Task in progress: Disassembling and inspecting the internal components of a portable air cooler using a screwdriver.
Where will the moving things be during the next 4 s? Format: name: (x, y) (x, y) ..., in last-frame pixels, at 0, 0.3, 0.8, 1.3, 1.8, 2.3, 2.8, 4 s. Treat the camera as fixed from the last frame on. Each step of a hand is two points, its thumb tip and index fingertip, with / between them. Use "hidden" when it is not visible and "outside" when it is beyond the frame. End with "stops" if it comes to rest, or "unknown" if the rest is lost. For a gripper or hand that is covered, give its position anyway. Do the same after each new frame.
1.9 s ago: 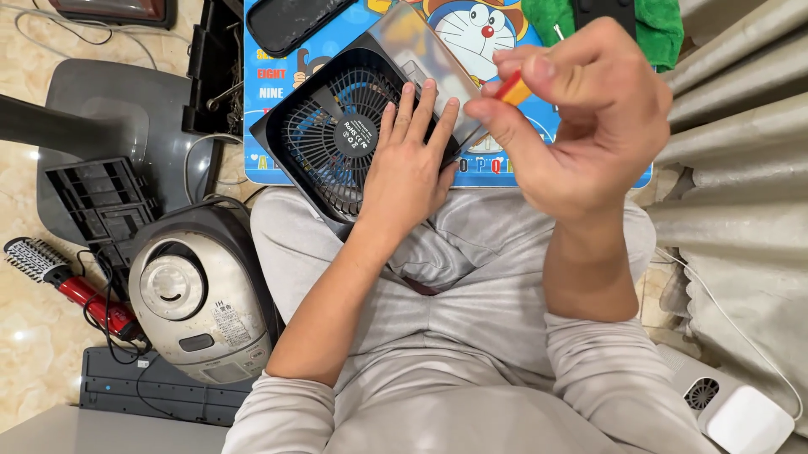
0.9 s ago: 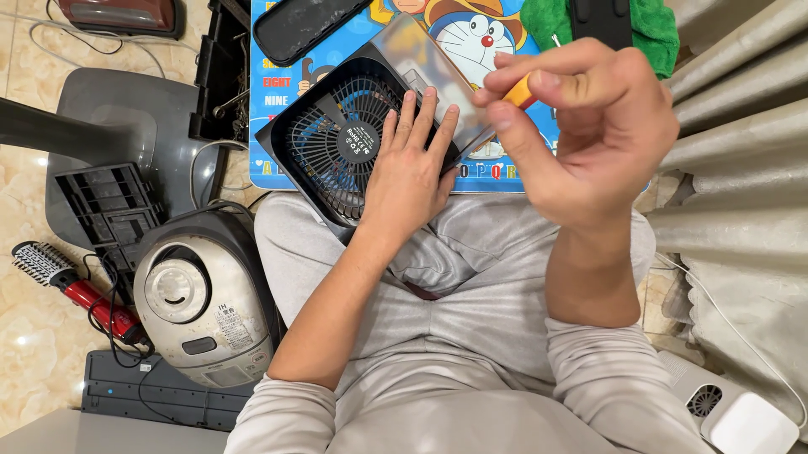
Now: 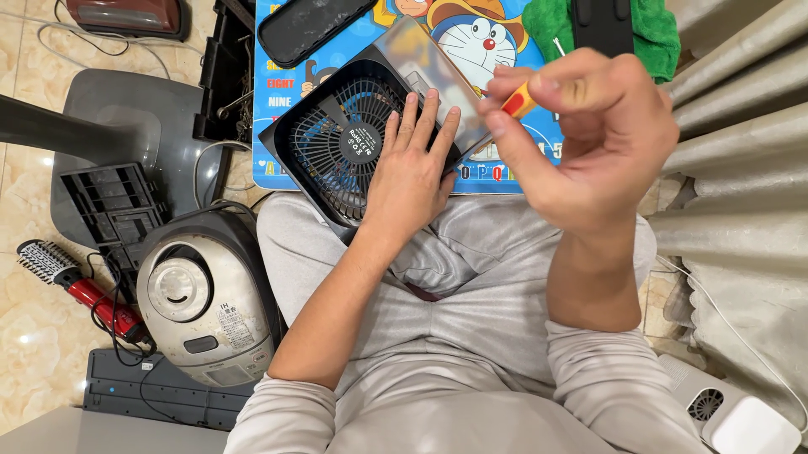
right hand: (488, 121)/(552, 106) (484, 125)/(546, 112) (492, 113)/(555, 101) (491, 120)/(534, 94) (483, 127)/(525, 116) (484, 113)/(537, 103) (476, 118)/(539, 111) (482, 129)/(533, 116)

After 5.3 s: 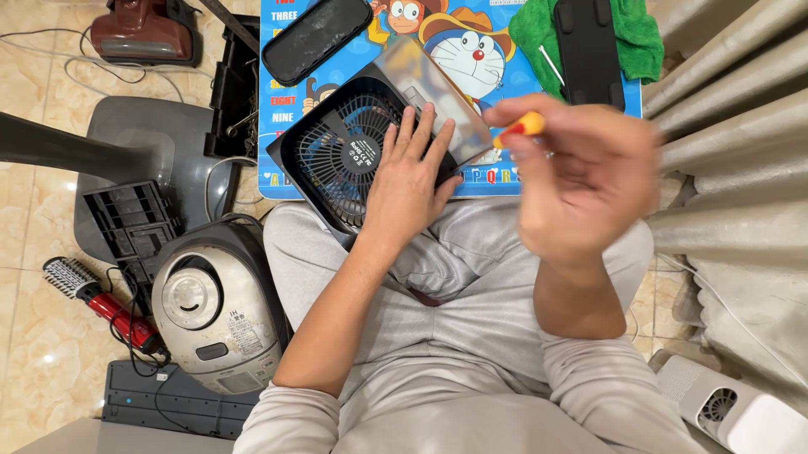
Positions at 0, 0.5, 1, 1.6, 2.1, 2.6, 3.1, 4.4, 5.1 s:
black portable air cooler with translucent tank: (375, 141) (380, 141) (381, 139) (382, 139) (377, 110) (379, 119) (379, 119) (379, 119) (428, 132)
screwdriver with yellow and red handle: (515, 131) (489, 114) (577, 46) (538, 68) (534, 73) (481, 148) (442, 149) (614, 151) (542, 190)
left hand: (454, 180)/(448, 120) (459, 182)/(452, 126) (462, 179)/(457, 120) (464, 179)/(457, 118) (465, 141)/(448, 88) (449, 185)/(440, 156) (383, 171)/(399, 172) (395, 221)/(394, 202) (410, 233)/(397, 215)
right hand: (524, 135)/(575, 126) (481, 140)/(469, 125) (566, 73)/(571, 72) (551, 92)/(551, 94) (550, 102)/(554, 106) (447, 173)/(440, 167) (429, 172)/(420, 161) (573, 159)/(581, 140) (500, 191)/(507, 175)

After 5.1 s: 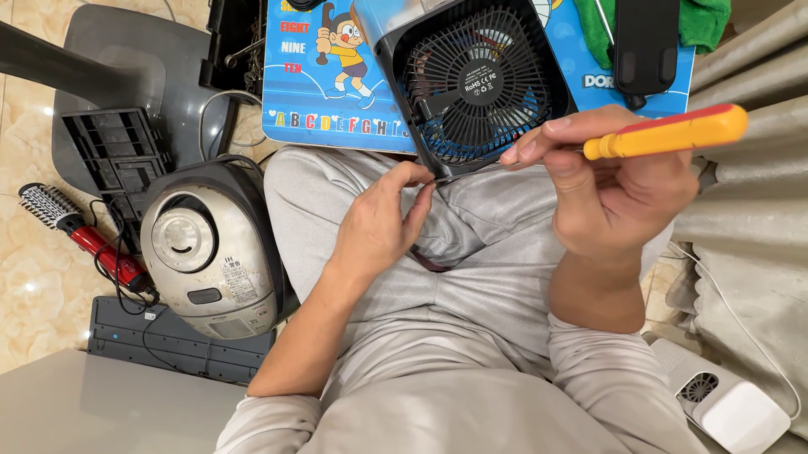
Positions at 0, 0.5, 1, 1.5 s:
screwdriver with yellow and red handle: (600, 148) (529, 189) (499, 159) (472, 151)
left hand: (427, 190)/(417, 169) (430, 194)/(443, 161) (432, 186)/(437, 158) (426, 190)/(428, 159)
right hand: (549, 145)/(558, 128) (480, 187)/(524, 142) (459, 164)/(498, 119) (447, 161)/(473, 115)

